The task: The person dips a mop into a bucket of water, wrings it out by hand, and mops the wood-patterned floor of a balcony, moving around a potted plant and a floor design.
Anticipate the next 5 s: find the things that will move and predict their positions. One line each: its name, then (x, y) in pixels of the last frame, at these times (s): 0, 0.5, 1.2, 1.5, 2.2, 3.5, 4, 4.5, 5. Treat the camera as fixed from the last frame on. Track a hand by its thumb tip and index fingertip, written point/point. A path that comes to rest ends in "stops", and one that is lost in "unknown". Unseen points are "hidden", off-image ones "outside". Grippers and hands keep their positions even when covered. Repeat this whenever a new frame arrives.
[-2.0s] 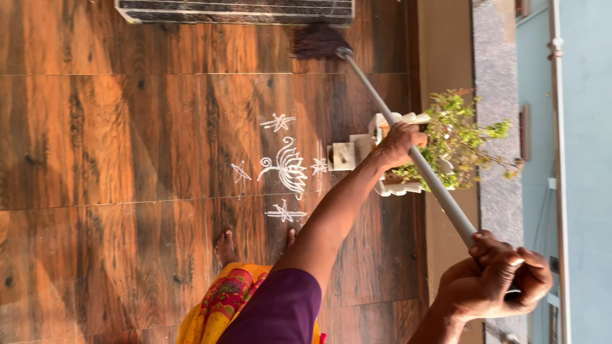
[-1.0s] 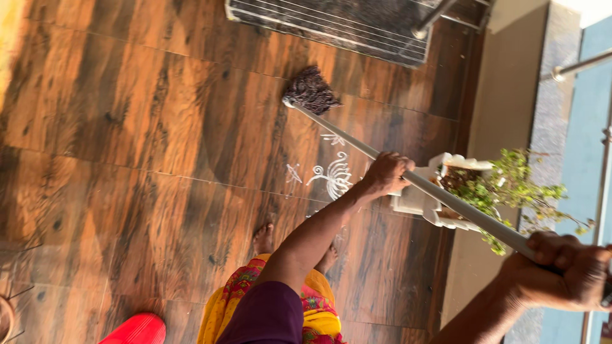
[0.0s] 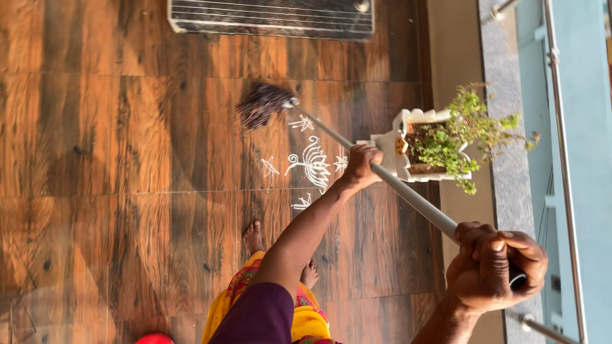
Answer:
string mop with grey handle: (339, 140) (403, 134) (399, 123) (397, 106) (401, 76) (419, 81) (398, 63) (366, 140) (326, 192)
left hand: (382, 168)/(374, 165) (417, 198)/(406, 157) (418, 192)/(408, 187) (399, 167)/(390, 165) (415, 132)/(402, 134) (470, 190)/(447, 181) (424, 138)/(408, 131) (378, 207)/(366, 201) (321, 257)/(316, 243)
right hand: (500, 241)/(500, 238) (425, 202)/(423, 201) (421, 201)/(404, 200) (389, 162)/(379, 172) (406, 117)/(396, 120) (484, 193)/(474, 191) (425, 135)/(414, 132) (361, 231)/(353, 222) (281, 285)/(277, 273)

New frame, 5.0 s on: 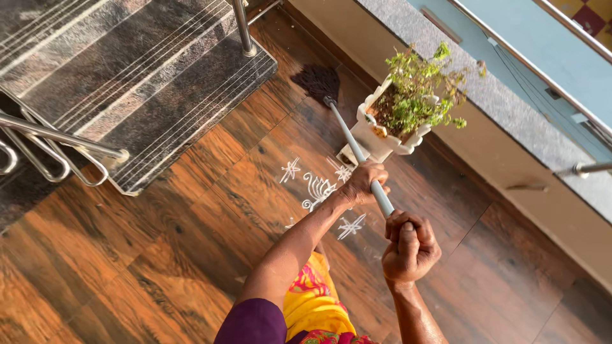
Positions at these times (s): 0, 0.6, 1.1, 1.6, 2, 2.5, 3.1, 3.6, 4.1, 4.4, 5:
string mop with grey handle: (352, 143) (334, 191) (316, 139) (251, 111) (266, 161) (268, 123) (310, 173) (324, 210) (320, 218) (329, 218) (312, 215)
left hand: (387, 191)/(375, 186) (373, 254)/(370, 248) (360, 202)/(357, 201) (288, 154)/(274, 149) (308, 227)/(293, 220) (300, 171)/(296, 168) (344, 234)/(344, 226) (330, 254)/(330, 255) (341, 249)/(338, 245) (347, 259)/(338, 256) (344, 256)/(331, 264)
right hand: (410, 225)/(398, 222) (403, 328)/(390, 314) (378, 264)/(370, 262) (265, 182)/(259, 180) (280, 274)/(271, 266) (284, 189)/(279, 186) (325, 310)/(315, 308) (288, 333)/(279, 328) (296, 327)/(290, 325) (312, 317)/(306, 313) (320, 333)/(312, 341)

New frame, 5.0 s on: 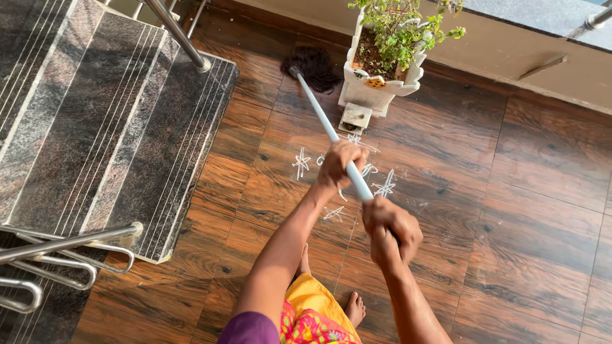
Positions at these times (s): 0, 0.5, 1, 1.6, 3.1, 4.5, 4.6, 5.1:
string mop with grey handle: (323, 118) (313, 106) (320, 147) (332, 150) (425, 210) (403, 100) (398, 98) (485, 93)
left hand: (365, 152)/(354, 164) (369, 151)/(361, 160) (395, 178)/(382, 184) (387, 182)/(385, 180) (474, 168)/(468, 182) (420, 79)/(419, 89) (420, 80)/(418, 90) (528, 52)/(522, 66)
right hand: (375, 216)/(370, 224) (402, 225)/(392, 219) (473, 253)/(456, 250) (467, 236)/(456, 236) outside (583, 109)/(574, 119) (576, 108)/(567, 118) outside

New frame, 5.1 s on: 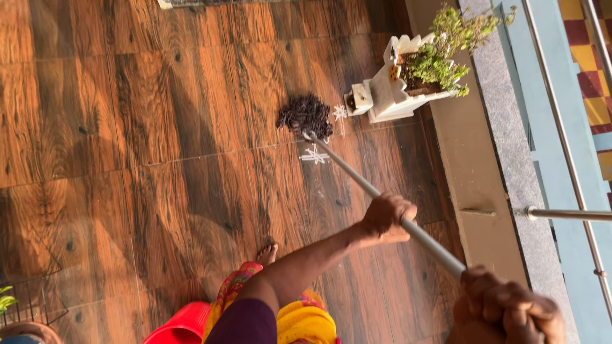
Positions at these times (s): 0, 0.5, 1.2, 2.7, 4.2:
string mop with grey handle: (356, 177) (358, 158) (393, 193) (374, 232) (340, 114)
left hand: (412, 223)/(401, 224) (378, 196)/(371, 197) (442, 230)/(433, 228) (406, 234)/(400, 242) (323, 133)/(327, 134)
right hand: (513, 301)/(495, 306) (421, 260)/(412, 262) (569, 294)/(558, 292) (559, 322)/(533, 320) (368, 146)/(352, 148)

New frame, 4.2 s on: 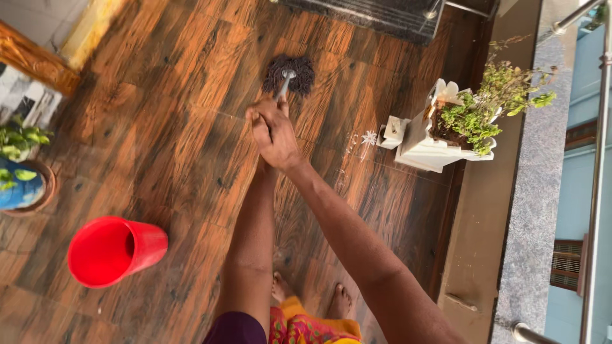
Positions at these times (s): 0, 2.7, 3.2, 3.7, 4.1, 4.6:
string mop with grey handle: (283, 91) hidden hidden (254, 40) (229, 25) (288, 100)

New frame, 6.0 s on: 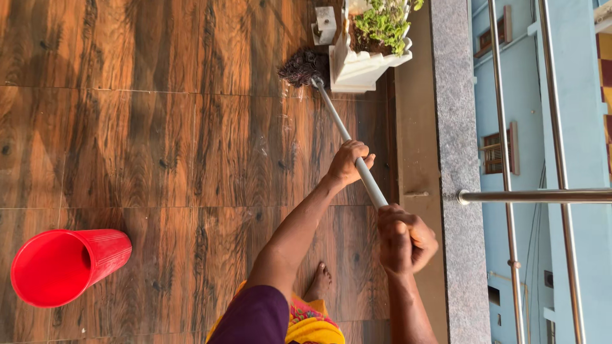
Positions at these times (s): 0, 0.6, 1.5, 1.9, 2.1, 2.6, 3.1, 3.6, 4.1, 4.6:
string mop with grey handle: (339, 124) (330, 137) (305, 143) (308, 159) (321, 175) (329, 149) (332, 167) (332, 147) (335, 188) (328, 175)
left hand: (372, 156)/(359, 162) (370, 165)/(361, 170) (342, 166)/(336, 171) (347, 187)/(334, 191) (362, 204)/(345, 208) (358, 184)/(348, 179) (398, 209)/(380, 214) (379, 176)/(372, 179) (410, 218)/(386, 222) (378, 200)/(366, 207)
right hand: (405, 224)/(389, 230) (463, 237)/(435, 235) (367, 231)/(362, 233) (367, 251)/(359, 257) (397, 291)/(385, 293) (385, 245)/(376, 246) (460, 279)/(434, 265) (426, 214)/(406, 210) (414, 247)/(410, 247) (369, 236)/(371, 236)

